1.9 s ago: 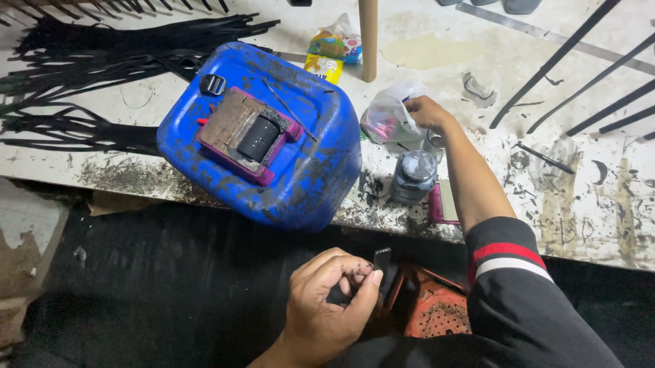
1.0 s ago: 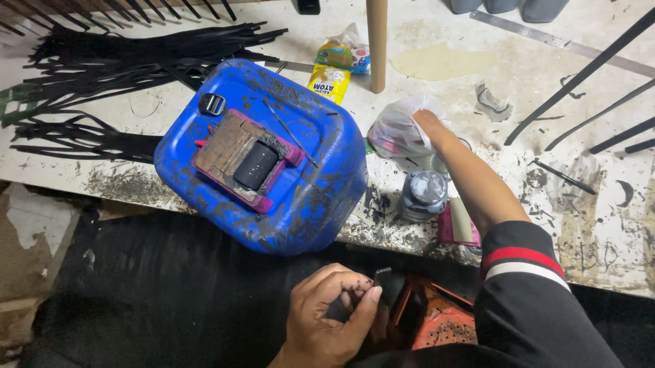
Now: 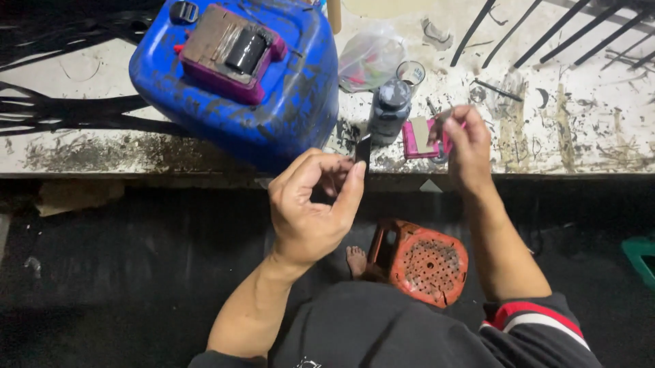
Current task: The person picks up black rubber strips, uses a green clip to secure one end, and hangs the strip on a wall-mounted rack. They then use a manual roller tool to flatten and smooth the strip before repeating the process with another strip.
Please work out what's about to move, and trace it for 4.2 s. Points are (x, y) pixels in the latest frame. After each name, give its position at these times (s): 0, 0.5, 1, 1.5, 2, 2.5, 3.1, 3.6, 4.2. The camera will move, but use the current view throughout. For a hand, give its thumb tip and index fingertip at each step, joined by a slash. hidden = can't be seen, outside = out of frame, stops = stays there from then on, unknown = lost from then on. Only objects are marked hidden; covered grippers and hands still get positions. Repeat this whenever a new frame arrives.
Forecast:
black rubber strip: (362, 151) (327, 195) (293, 276) (381, 292) outside outside outside outside hidden
pink clothespin: (446, 131) (402, 195) (352, 266) (494, 299) outside outside outside outside hidden
left hand: (360, 163)/(350, 176) (305, 244)/(298, 258) (167, 351)/(170, 361) (239, 308)/(238, 318) (434, 335)/(419, 334) outside outside outside unknown
right hand: (448, 121)/(446, 125) (327, 245)/(347, 246) (338, 246)/(350, 259) (481, 263)/(487, 285) outside outside outside outside unknown

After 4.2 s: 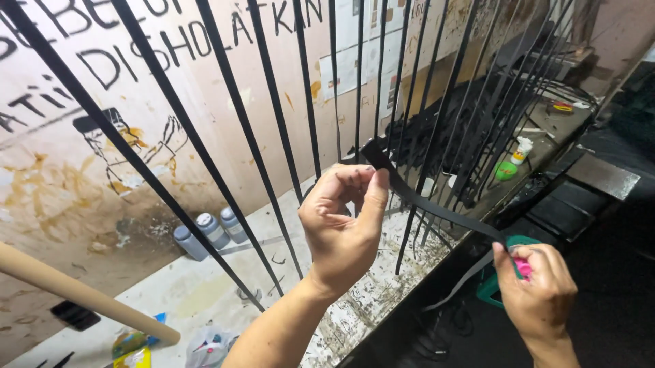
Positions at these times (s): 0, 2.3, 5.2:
black rubber strip: (466, 222) (367, 105) (415, 100)
pink clothespin: (523, 268) hidden outside
left hand: (381, 175)/(378, 181) outside (426, 21)/(422, 28)

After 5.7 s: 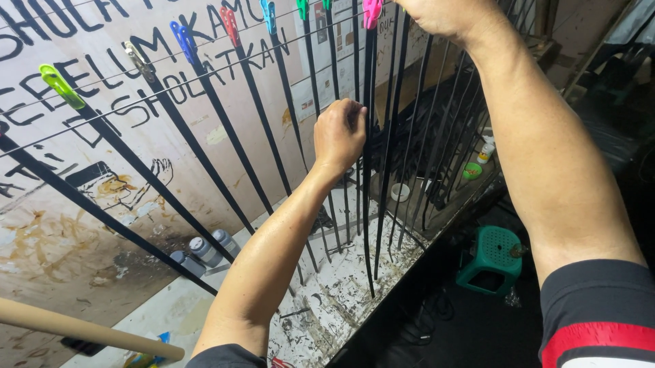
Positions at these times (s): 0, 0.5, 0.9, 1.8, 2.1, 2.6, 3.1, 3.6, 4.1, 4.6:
black rubber strip: (366, 169) (365, 170) (368, 241) (368, 241) (368, 241) (368, 241) (368, 241) (368, 241) hidden hidden
left hand: (362, 109)/(360, 111) (363, 117)/(361, 121) (354, 171)/(355, 173) (355, 359)/(356, 362) outside outside outside outside outside outside

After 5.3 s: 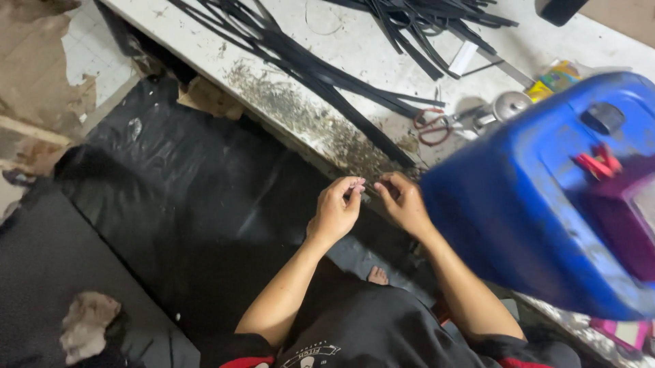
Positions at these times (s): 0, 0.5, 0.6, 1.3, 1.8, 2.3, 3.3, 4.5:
black rubber strip: hidden hidden hidden (301, 38) (309, 44) outside outside outside
left hand: (358, 187)/(363, 181) (329, 127)/(335, 122) (329, 123)/(335, 118) (336, 115)/(342, 112) (336, 112)/(342, 107) (359, 44)/(359, 42) (581, 114)/(583, 99) outside
right hand: (378, 185)/(380, 180) (361, 110)/(366, 104) (364, 107)/(369, 100) (373, 113)/(378, 106) (372, 109)/(376, 100) (362, 63)/(369, 51) (597, 137)/(602, 144) outside

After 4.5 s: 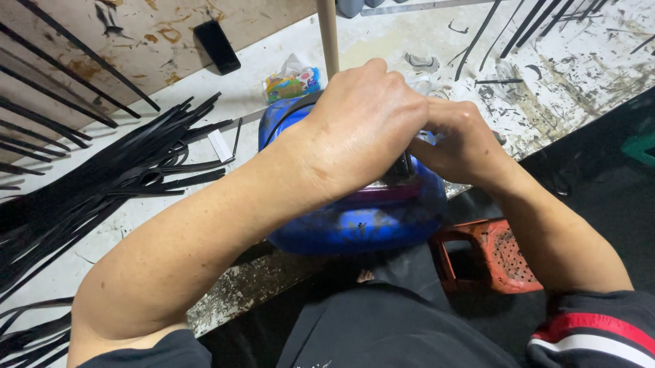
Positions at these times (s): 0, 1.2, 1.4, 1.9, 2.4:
black rubber strip: (285, 112) (278, 148) (265, 156) (261, 156) (257, 136)
left hand: (389, 117)/(396, 127) (364, 141)/(358, 141) (357, 151)/(352, 145) (366, 153)/(363, 151) (374, 154)/(372, 154)
right hand: (402, 133)/(398, 133) (388, 145)/(395, 144) (385, 146)/(389, 145) (401, 145)/(407, 145) (405, 143)/(414, 147)

